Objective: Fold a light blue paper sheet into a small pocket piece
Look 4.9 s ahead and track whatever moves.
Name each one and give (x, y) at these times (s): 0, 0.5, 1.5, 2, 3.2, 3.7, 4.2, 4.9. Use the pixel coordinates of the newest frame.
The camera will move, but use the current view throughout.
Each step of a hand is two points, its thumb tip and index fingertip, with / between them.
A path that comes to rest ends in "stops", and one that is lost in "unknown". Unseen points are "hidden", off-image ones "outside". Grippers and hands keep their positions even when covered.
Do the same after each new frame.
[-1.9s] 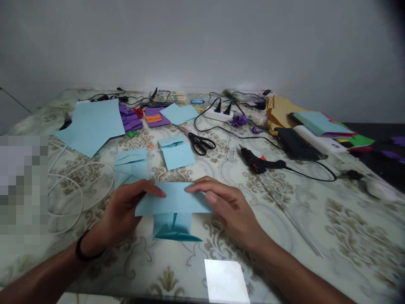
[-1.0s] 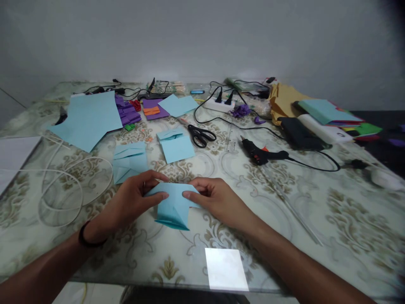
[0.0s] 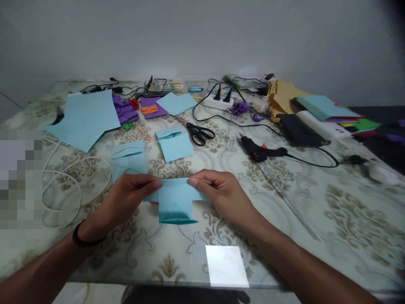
partly folded light blue paper: (175, 198) (176, 195) (168, 229) (164, 222) (177, 207) (181, 203) (179, 209) (175, 202)
left hand: (163, 184)/(157, 197) (160, 181)/(155, 194) (176, 201)/(172, 211) (170, 195)/(167, 206) (168, 188)/(166, 194) (165, 186)/(163, 190) (172, 203)/(169, 201) (172, 201)/(168, 198)
right hand: (189, 179)/(188, 188) (189, 177)/(193, 188) (177, 199)/(177, 205) (178, 195)/(180, 195) (182, 191)/(183, 197) (186, 184)/(185, 191) (180, 193)/(180, 196) (176, 201)/(175, 187)

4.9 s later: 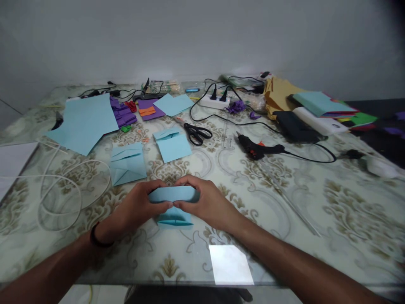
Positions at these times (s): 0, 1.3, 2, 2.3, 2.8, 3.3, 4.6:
partly folded light blue paper: (173, 203) (167, 195) (177, 228) (171, 201) (166, 191) (175, 210) (170, 199)
left hand: (170, 202)/(167, 199) (165, 191)/(150, 204) (175, 216)/(158, 226) unknown
right hand: (175, 201)/(173, 188) (180, 199)/(192, 203) (174, 203)/(184, 210) (178, 192)/(183, 199) (180, 187)/(185, 196) (187, 180)/(184, 175) (186, 186)/(185, 188)

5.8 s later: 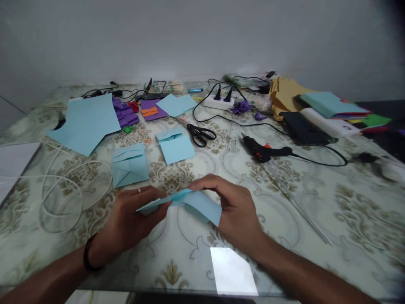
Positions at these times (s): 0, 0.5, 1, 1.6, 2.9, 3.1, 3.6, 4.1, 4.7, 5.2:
partly folded light blue paper: (182, 200) (182, 201) (179, 204) (172, 208) (178, 202) (180, 194) (186, 192) stops
left hand: (168, 202)/(167, 204) (168, 202)/(170, 202) (172, 213)/(179, 195) (166, 196)/(164, 190) (160, 212)/(176, 209) (167, 208)/(178, 203) (165, 208)/(183, 204) (167, 212)/(176, 212) (172, 212)/(183, 202) (178, 218)/(182, 205)
right hand: (193, 197)/(190, 192) (191, 196)/(185, 191) (195, 193)/(183, 189) (189, 193)/(189, 176) (187, 198)/(189, 200) (192, 186)/(191, 193) (207, 200)/(200, 197) (195, 213)/(190, 199) (194, 214)/(187, 194) (194, 213)/(189, 192)

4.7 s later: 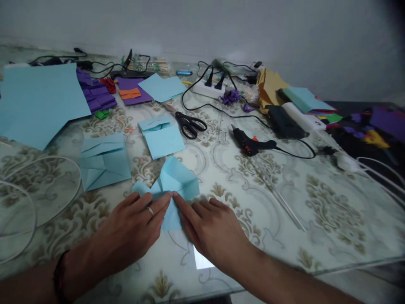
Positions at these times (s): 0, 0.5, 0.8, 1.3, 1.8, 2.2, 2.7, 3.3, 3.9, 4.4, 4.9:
partly folded light blue paper: (172, 191) (173, 193) (170, 196) (168, 199) (170, 183) (172, 188) (181, 202) (204, 228) (210, 233) (201, 231) (188, 244)
left hand: (159, 215)/(171, 203) (167, 222)/(170, 206) (161, 213)/(166, 197) (160, 207)/(164, 194) (159, 177)/(154, 175) (168, 180)/(163, 186) (162, 185)/(163, 174) (167, 227)/(169, 210) (167, 234)/(179, 223) (168, 237)/(174, 226) (153, 213)/(163, 209)
right hand: (183, 215)/(175, 193) (183, 214)/(178, 191) (179, 216)/(171, 195) (179, 214)/(171, 192) (182, 199)/(175, 177) (197, 192)/(196, 182) (203, 185)/(200, 173) (214, 199)/(221, 190) (225, 205)/(233, 193) (222, 206)/(221, 219) (223, 222)/(244, 224)

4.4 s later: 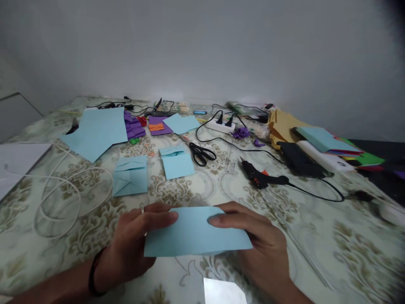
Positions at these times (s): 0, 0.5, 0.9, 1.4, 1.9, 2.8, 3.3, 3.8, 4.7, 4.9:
partly folded light blue paper: (195, 231) (184, 239) (189, 222) (188, 214) (189, 216) (193, 216) (192, 217) (198, 217) (202, 219) (202, 216)
left hand: (171, 230)/(176, 220) (163, 211)/(170, 209) (169, 206)/(175, 204) (177, 217)/(181, 198) (181, 219)/(191, 208) (170, 216)/(189, 211) (175, 220)/(191, 212) (181, 223)/(196, 211) (191, 223)/(203, 210) (190, 223)/(202, 211)
right hand: (217, 221)/(210, 224) (218, 237)/(220, 224) (206, 217)/(200, 208) (201, 206)/(192, 204) (203, 230)/(188, 217) (216, 225)/(204, 215) (196, 226)/(193, 204) (214, 234)/(207, 208) (213, 221)/(207, 203) (224, 227)/(214, 212)

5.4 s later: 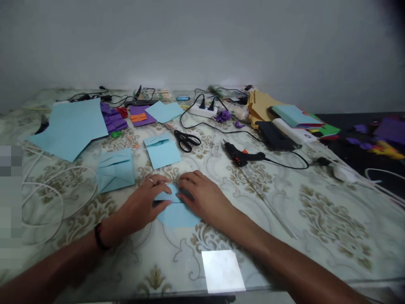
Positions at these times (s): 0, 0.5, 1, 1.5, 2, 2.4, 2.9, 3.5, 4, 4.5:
partly folded light blue paper: (177, 206) (177, 215) (179, 225) (178, 225) (175, 213) (174, 207) (165, 198) (181, 226) (190, 200) (169, 209)
left hand: (166, 197)/(170, 191) (166, 200)/(171, 185) (166, 202)/(169, 198) (171, 201)/(171, 208) (167, 194)/(166, 203) (163, 188)/(162, 196) (158, 180)/(155, 188) (171, 200)/(169, 206) (157, 176)/(160, 179) (168, 195)/(165, 201)
right hand: (179, 193)/(177, 188) (185, 203)/(179, 188) (179, 203)/(179, 199) (175, 198)/(176, 206) (179, 196)/(180, 201) (183, 191)/(184, 197) (192, 191)/(196, 197) (177, 202)/(176, 208) (189, 181)/(192, 185) (179, 188)/(185, 192)

